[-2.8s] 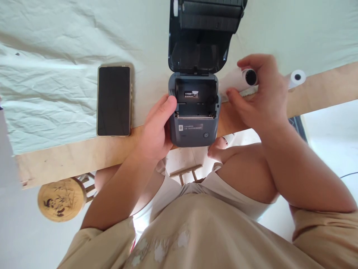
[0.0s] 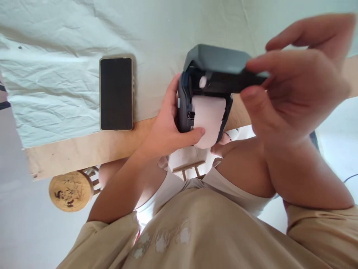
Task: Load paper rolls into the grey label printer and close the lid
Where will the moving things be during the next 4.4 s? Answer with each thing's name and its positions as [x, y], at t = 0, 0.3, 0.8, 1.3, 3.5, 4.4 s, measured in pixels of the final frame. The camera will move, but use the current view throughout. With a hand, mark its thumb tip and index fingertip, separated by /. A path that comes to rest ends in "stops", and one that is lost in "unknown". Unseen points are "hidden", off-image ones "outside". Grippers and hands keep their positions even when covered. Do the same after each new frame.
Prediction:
grey label printer: [206, 96] [203, 100] [208, 105] [206, 103] [199, 102] [204, 103]
paper roll with narrow core: [208, 116] hidden hidden hidden hidden [288, 62]
left hand: [202, 136]/[192, 79] [199, 135]/[185, 75] [198, 119]/[196, 94] [171, 91]/[194, 81] [168, 87]/[192, 87] [182, 88]/[193, 83]
right hand: [241, 98]/[253, 53] [220, 116]/[218, 104] [212, 134]/[224, 70] [212, 128]/[223, 65] unknown

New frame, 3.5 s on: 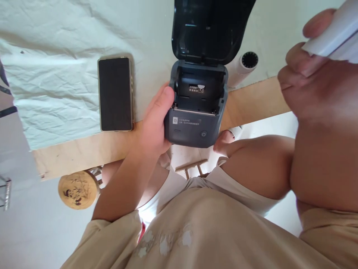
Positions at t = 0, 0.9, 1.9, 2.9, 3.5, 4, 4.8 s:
paper roll with wide black core: [243, 69] [243, 69] [219, 81] [206, 107] hidden hidden hidden
left hand: [164, 86]/[190, 85] [178, 87]/[191, 81] [183, 89]/[187, 79] [201, 118]/[189, 80] [202, 116]/[191, 81] [199, 104]/[194, 89] [172, 86]/[189, 86]

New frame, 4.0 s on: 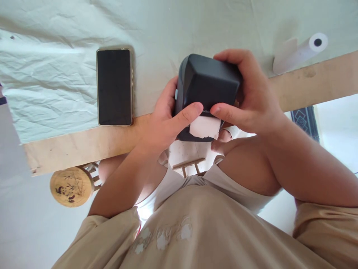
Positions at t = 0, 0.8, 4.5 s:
paper roll with narrow core: [305, 52] [305, 52] [221, 87]
left hand: [204, 97]/[198, 83] [176, 78]/[193, 80] [191, 95]/[190, 73]
right hand: [212, 114]/[214, 64] [225, 110]/[225, 52] [221, 106]/[228, 66]

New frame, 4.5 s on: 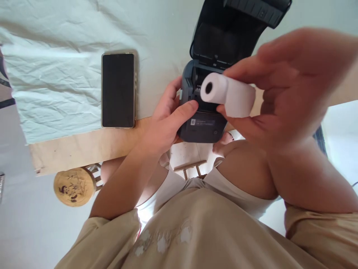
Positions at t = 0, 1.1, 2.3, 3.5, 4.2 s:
paper roll with narrow core: [225, 92] [212, 113] hidden hidden [212, 109]
left hand: [194, 99]/[193, 77] [204, 127]/[197, 80] [197, 106]/[198, 87] [177, 85]/[192, 92] [194, 94]/[203, 86]
right hand: [224, 110]/[232, 72] [273, 69]/[281, 11] [213, 124]/[221, 62] [214, 127]/[227, 55] [252, 83]/[250, 73]

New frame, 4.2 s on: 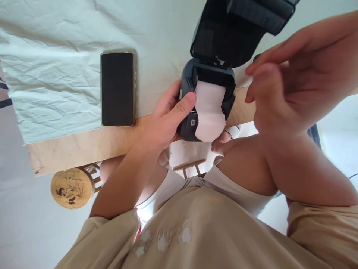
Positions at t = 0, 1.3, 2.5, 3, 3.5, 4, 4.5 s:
paper roll with wide black core: [257, 60] [257, 60] [267, 61] [215, 81] [212, 86] [210, 100] [209, 106]
paper roll with narrow core: [210, 103] [317, 51] hidden [298, 55] stops
left hand: [193, 90]/[201, 83] [199, 86]/[205, 84] [194, 89]/[202, 84] [190, 90]/[199, 81] [192, 91]/[201, 83] [192, 92]/[198, 82] [208, 116]/[199, 88]
right hand: [248, 77]/[246, 68] [297, 62]/[311, 37] [280, 65]/[280, 23] [230, 98]/[227, 88] [227, 101]/[219, 92] [217, 117]/[214, 111] unknown

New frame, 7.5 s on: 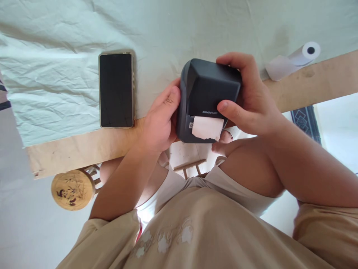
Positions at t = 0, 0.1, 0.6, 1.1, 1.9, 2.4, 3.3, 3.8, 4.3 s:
paper roll with wide black core: hidden hidden hidden [212, 100] hidden hidden [249, 67] [249, 67] hidden
paper roll with narrow core: [301, 58] [301, 58] [301, 58] [301, 58] hidden hidden [300, 57] [323, 49] [217, 85]
left hand: [180, 84]/[196, 86] [180, 84]/[196, 85] [179, 82]/[199, 88] [193, 92]/[201, 79] [188, 85]/[196, 81] [191, 90]/[196, 82] [190, 89]/[195, 83] [193, 88]/[197, 80] [191, 90]/[196, 83]
right hand: [219, 110]/[218, 63] [219, 111]/[218, 63] [220, 120]/[230, 54] [235, 86]/[230, 81] unknown

